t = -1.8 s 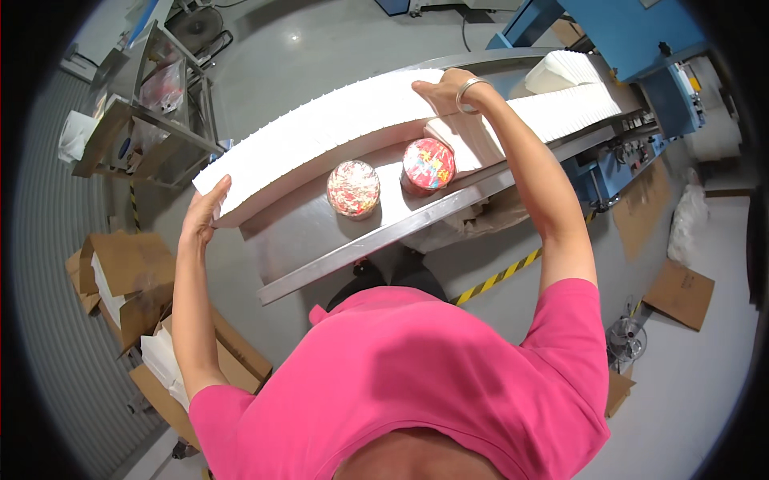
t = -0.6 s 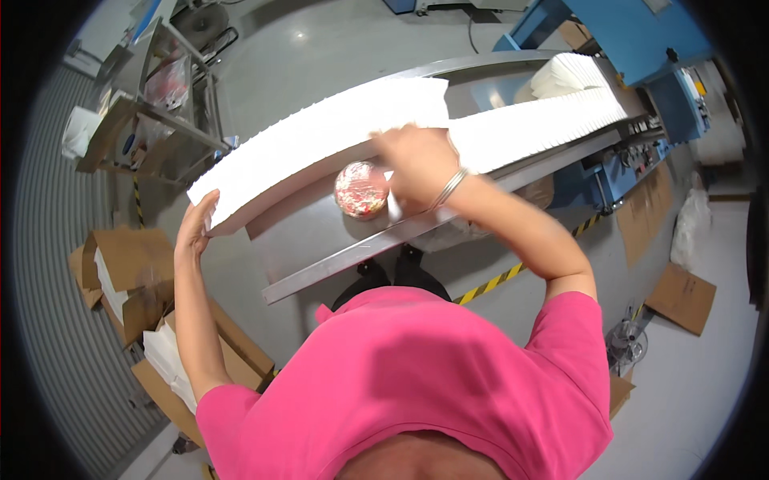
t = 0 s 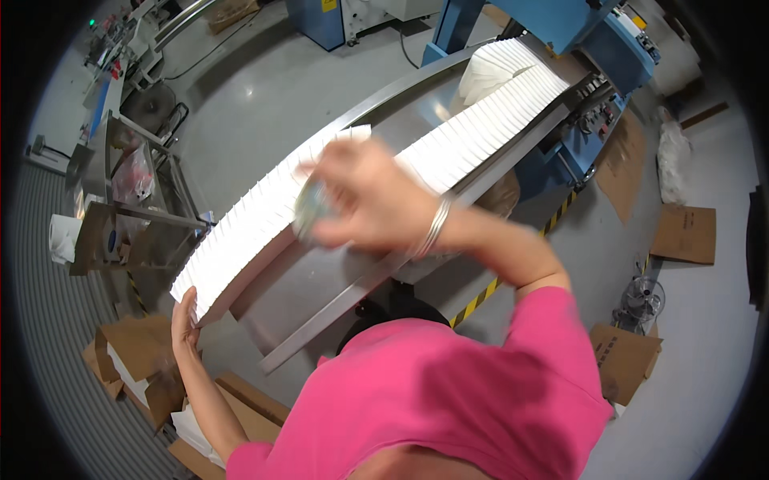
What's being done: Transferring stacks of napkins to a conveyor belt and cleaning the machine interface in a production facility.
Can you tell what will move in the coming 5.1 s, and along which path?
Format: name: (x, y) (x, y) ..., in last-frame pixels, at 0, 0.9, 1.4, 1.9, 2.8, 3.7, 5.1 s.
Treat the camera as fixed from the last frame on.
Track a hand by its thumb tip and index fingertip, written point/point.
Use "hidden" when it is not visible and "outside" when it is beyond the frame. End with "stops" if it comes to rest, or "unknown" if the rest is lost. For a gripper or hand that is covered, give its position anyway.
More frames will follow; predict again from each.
long row of white napkins: (258, 222) (264, 225) (266, 222) (269, 216) (238, 254) (148, 252) (99, 140)
can with pale patterned lid: (315, 210) (481, 82) (460, 102) (472, 89) (472, 89) (472, 89) hidden
left hand: (190, 290)/(194, 287) (187, 298)/(191, 294) (185, 298)/(190, 293) (188, 292)/(192, 289) (200, 298)/(199, 286) (119, 282)/(120, 258) (90, 169)/(90, 177)
right hand: (329, 221)/(312, 167) (471, 57)/(473, 67) (452, 101)/(459, 76) (381, 112)/(416, 120) (290, 195)/(310, 193) (208, 236)/(227, 207) (106, 108)/(110, 109)

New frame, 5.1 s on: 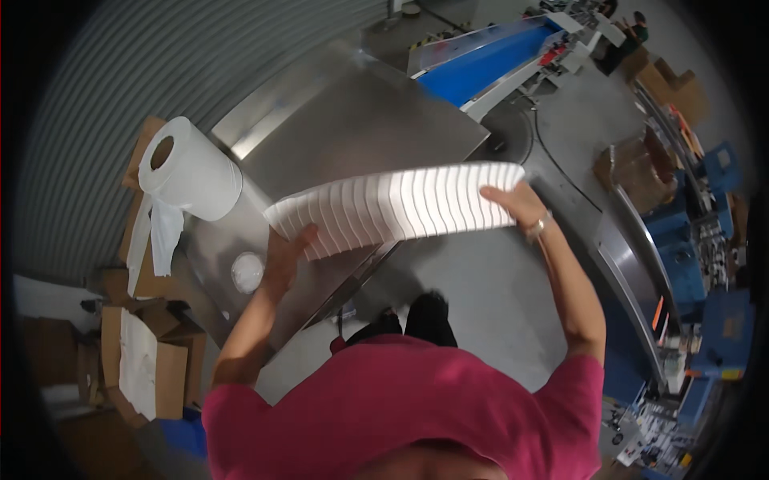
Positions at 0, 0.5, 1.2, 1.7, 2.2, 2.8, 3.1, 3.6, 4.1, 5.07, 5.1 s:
long row of white napkins: (394, 209) (352, 171) (371, 172) (370, 168) (373, 165) (368, 179) (378, 161) (379, 158) (371, 172) (380, 153) (379, 153)
small white napkin stack: hidden hidden hidden (452, 59) (511, 12) (511, 12) (511, 12) (511, 12) (511, 12) hidden hidden
small white napkin stack: hidden hidden hidden hidden (439, 80) (445, 86) (538, 16) stops
small white napkin stack: hidden hidden hidden hidden hidden hidden (437, 90) (524, 25) stops
small white napkin stack: hidden hidden hidden hidden hidden hidden hidden hidden (438, 88) (503, 39) (503, 39)
left hand: (314, 231)/(306, 210) (288, 217)/(282, 227) (296, 232)/(280, 243) (293, 237)/(276, 249) unknown
right hand: (482, 192)/(481, 183) (404, 122)/(412, 128) (421, 103)/(419, 117) (433, 104)/(435, 107) (426, 96)/(422, 111) (446, 85)/(437, 97) (429, 95)/(423, 112) (432, 92)/(424, 109) (441, 91)/(432, 103) (430, 98)/(426, 113) (430, 99)/(426, 114)

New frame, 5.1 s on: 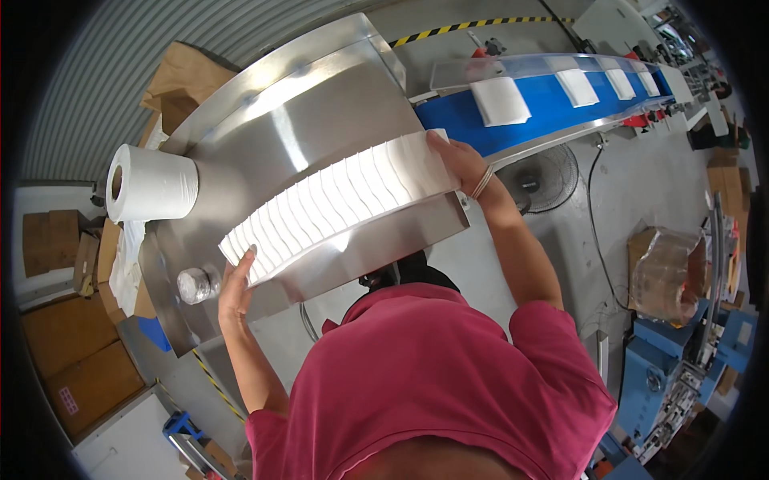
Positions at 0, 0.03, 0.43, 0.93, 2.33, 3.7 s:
long row of white napkins: (334, 198) (334, 198) (344, 195) (342, 193) (347, 192) (361, 185)
small white napkin stack: (437, 138) (438, 138) (516, 99) (516, 99) (516, 99) hidden
small white napkin stack: hidden hidden hidden (444, 142) (617, 85) (617, 85)
small white napkin stack: hidden hidden hidden hidden (445, 125) (589, 86)
left hand: (249, 253)/(244, 242) (249, 253)/(245, 242) (259, 249)/(252, 240) (263, 246)/(255, 234) (279, 234)/(269, 224) (302, 224)/(286, 212)
right hand: (429, 137)/(423, 150) (429, 138)/(423, 150) (443, 133)/(427, 146) (434, 174)/(435, 161) (449, 137)/(436, 142) (457, 120)/(442, 132)

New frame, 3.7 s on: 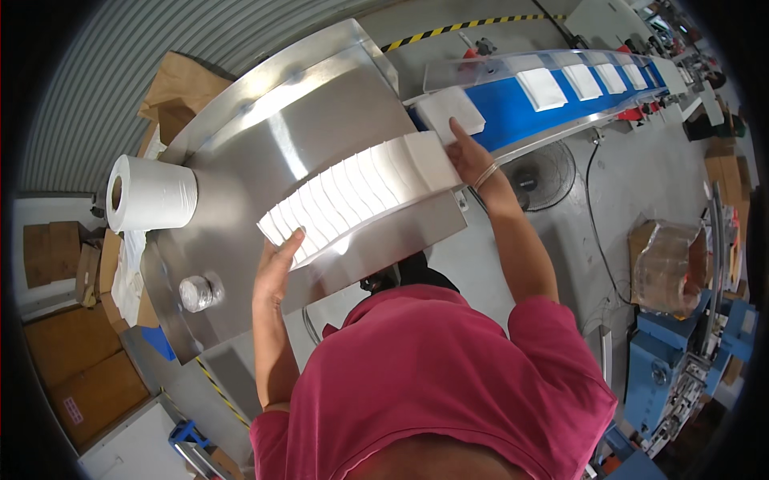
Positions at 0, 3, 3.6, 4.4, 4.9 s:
long row of white napkins: (358, 190) (369, 188) (369, 189) (371, 186) (377, 182)
small white napkin stack: hidden (441, 133) (611, 78) stops
small white napkin stack: hidden hidden (427, 151) (602, 76) (602, 76)
small white napkin stack: hidden hidden hidden (426, 152) (579, 81)
left hand: (301, 231)/(285, 219) (337, 211)/(315, 205) (339, 207)/(314, 207) (349, 204)/(322, 210) (362, 195)/(323, 206)
right hand: (450, 122)/(436, 134) (447, 136)/(441, 148) (417, 163)/(427, 160) (420, 164)/(424, 153) (413, 146)/(408, 152)

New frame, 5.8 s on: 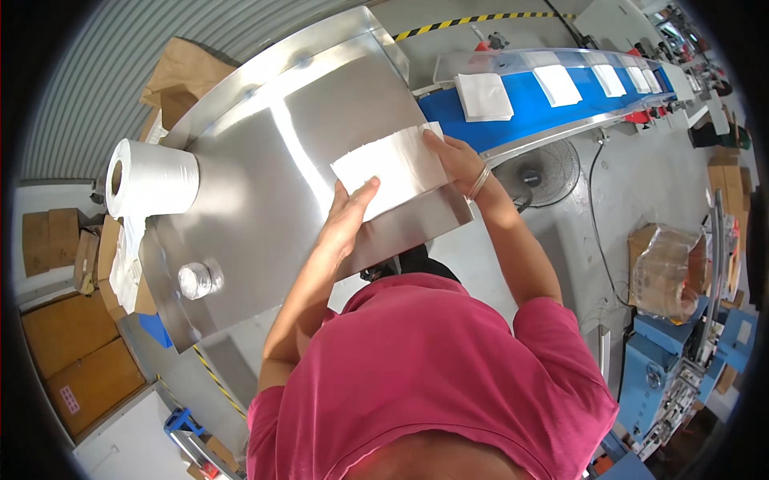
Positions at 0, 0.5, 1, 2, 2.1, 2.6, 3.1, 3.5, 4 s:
small white napkin stack: (433, 133) (464, 100) (464, 100) (464, 100) (464, 100) (464, 100) (464, 100) hidden hidden
small white napkin stack: hidden hidden (427, 146) (578, 82) (578, 82) (578, 82) (578, 82) (578, 82) hidden
small white napkin stack: hidden hidden hidden (440, 132) (447, 110) (504, 94) stops
small white napkin stack: hidden hidden hidden hidden hidden (417, 151) (480, 97) stops
small white napkin stack: hidden hidden hidden hidden hidden hidden (415, 144) (505, 95) (505, 95)
small white napkin stack: hidden hidden hidden hidden hidden hidden hidden (404, 159) (498, 96)
left hand: (377, 179)/(338, 188) (377, 175)/(344, 183) (383, 177)/(356, 179) (390, 168)/(371, 166) (392, 165)/(373, 164) (389, 165)/(380, 163) (400, 169)/(371, 167) (399, 170)/(368, 163) (378, 197)/(375, 177)
right hand: (423, 137)/(417, 145) (438, 130)/(421, 144) (423, 153)/(433, 156) (439, 137)/(433, 145) (439, 134)/(428, 147) (412, 166)/(420, 159) (404, 149)/(409, 154) (402, 173)/(410, 162) (505, 96)/(498, 101)

